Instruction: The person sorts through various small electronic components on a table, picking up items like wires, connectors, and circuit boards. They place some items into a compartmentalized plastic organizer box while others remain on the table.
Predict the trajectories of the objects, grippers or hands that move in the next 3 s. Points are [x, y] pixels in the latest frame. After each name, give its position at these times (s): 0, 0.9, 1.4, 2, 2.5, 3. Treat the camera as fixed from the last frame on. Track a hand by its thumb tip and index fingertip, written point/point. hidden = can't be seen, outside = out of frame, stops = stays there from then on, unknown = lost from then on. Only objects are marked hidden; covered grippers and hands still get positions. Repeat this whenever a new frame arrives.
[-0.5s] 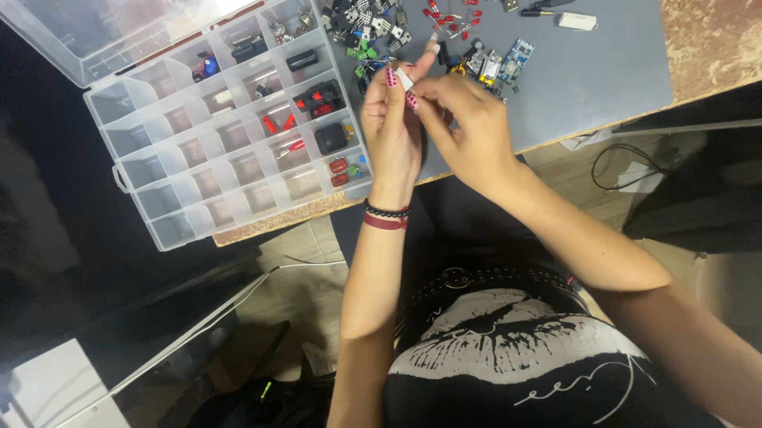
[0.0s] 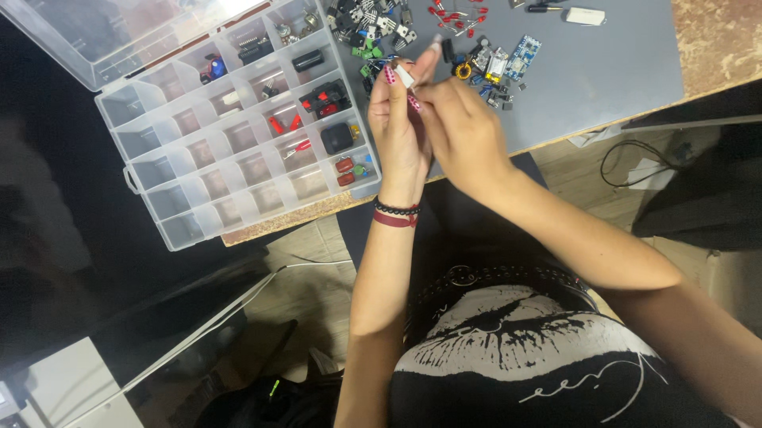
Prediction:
small white connector: [405, 77] [454, 83] [449, 96] [441, 75] [446, 72] [448, 75]
left hand: [399, 75]/[413, 71] [442, 79]/[455, 71] [437, 86]/[459, 80] [444, 84]/[462, 70] [432, 80]/[450, 80] [430, 87]/[442, 59]
right hand: [425, 102]/[422, 99] [462, 82]/[473, 79] [450, 78]/[455, 16] [456, 60]/[457, 29] [463, 64]/[444, 54] [444, 90]/[441, 63]

